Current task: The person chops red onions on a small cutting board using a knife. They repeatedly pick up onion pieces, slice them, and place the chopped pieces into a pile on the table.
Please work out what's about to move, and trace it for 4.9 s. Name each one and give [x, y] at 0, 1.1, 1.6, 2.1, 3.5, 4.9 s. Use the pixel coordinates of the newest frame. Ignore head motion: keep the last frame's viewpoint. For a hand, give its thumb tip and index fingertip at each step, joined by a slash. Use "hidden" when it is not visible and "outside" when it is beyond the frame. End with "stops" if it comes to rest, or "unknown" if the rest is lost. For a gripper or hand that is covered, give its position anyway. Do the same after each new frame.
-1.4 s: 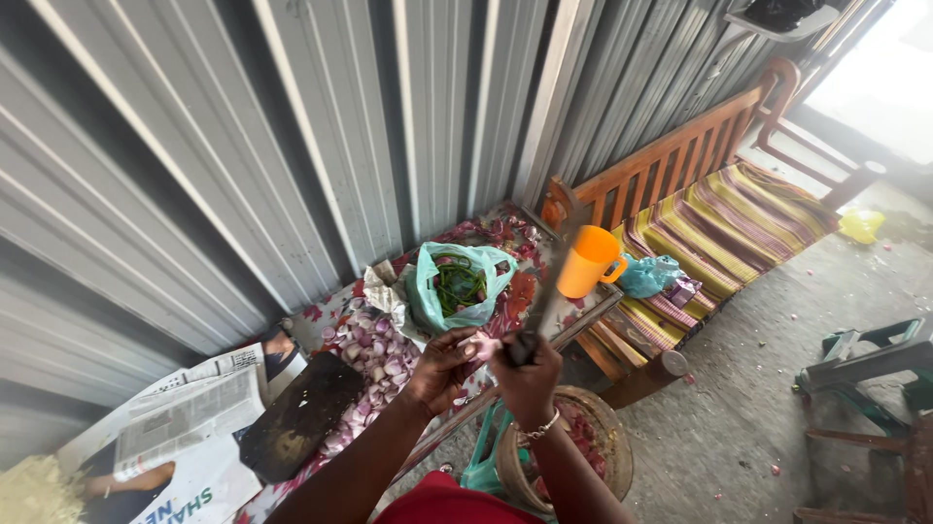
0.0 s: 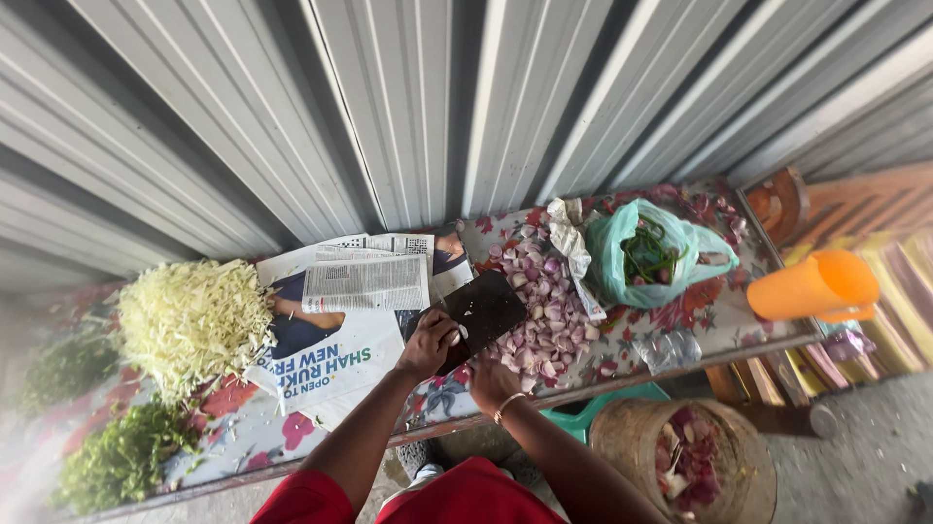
kitchen knife with dark handle: [458, 336] [456, 339] [484, 319] [480, 318] [476, 321] [491, 323]
peeled red onion piece: [459, 332] [460, 337] [469, 337] [473, 334] [478, 332] [497, 329]
left hand: [449, 336]/[455, 326] [451, 335]/[451, 325] [470, 343]/[471, 332] [470, 334]/[475, 329] [469, 333]/[474, 325] [476, 331]/[481, 322]
right hand: [469, 366]/[482, 354] [459, 374]/[478, 372] [483, 363]/[497, 361] [475, 355]/[487, 347] [471, 360]/[485, 356] [486, 370]/[499, 343]

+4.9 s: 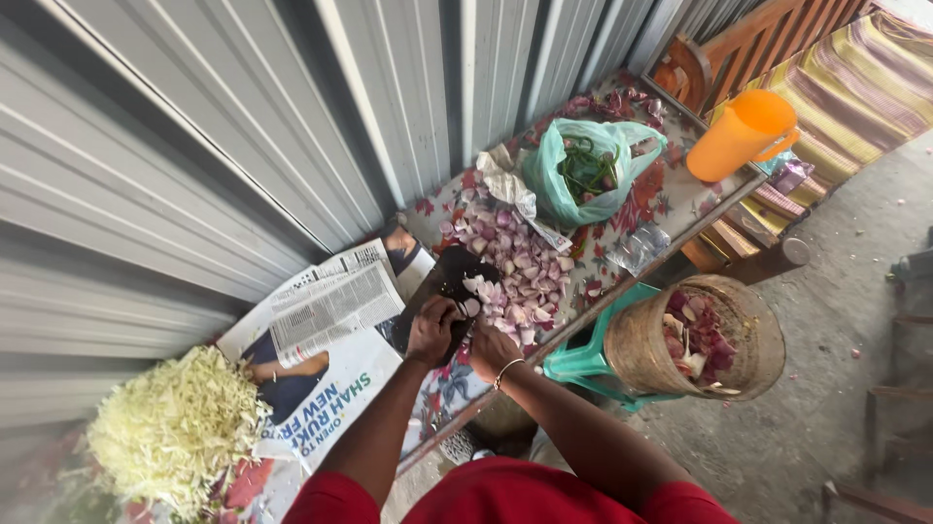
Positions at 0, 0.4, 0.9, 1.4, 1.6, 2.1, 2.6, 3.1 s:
peeled red onion piece: [468, 309] [465, 322] [464, 318] [457, 311] [448, 323] [447, 319] [462, 313] hidden
left hand: [450, 319]/[451, 309] [451, 327]/[452, 323] [446, 326]/[446, 323] [449, 327]/[450, 319] [450, 326]/[450, 317] [448, 326]/[442, 315] [440, 331]/[442, 323] [451, 341]/[450, 325]
right hand: [476, 350]/[476, 320] [472, 349]/[478, 341] [465, 358]/[467, 348] [472, 350]/[478, 339] [478, 343]/[489, 331] [467, 355]/[482, 345] [468, 347]/[476, 337] [505, 350]/[512, 342]

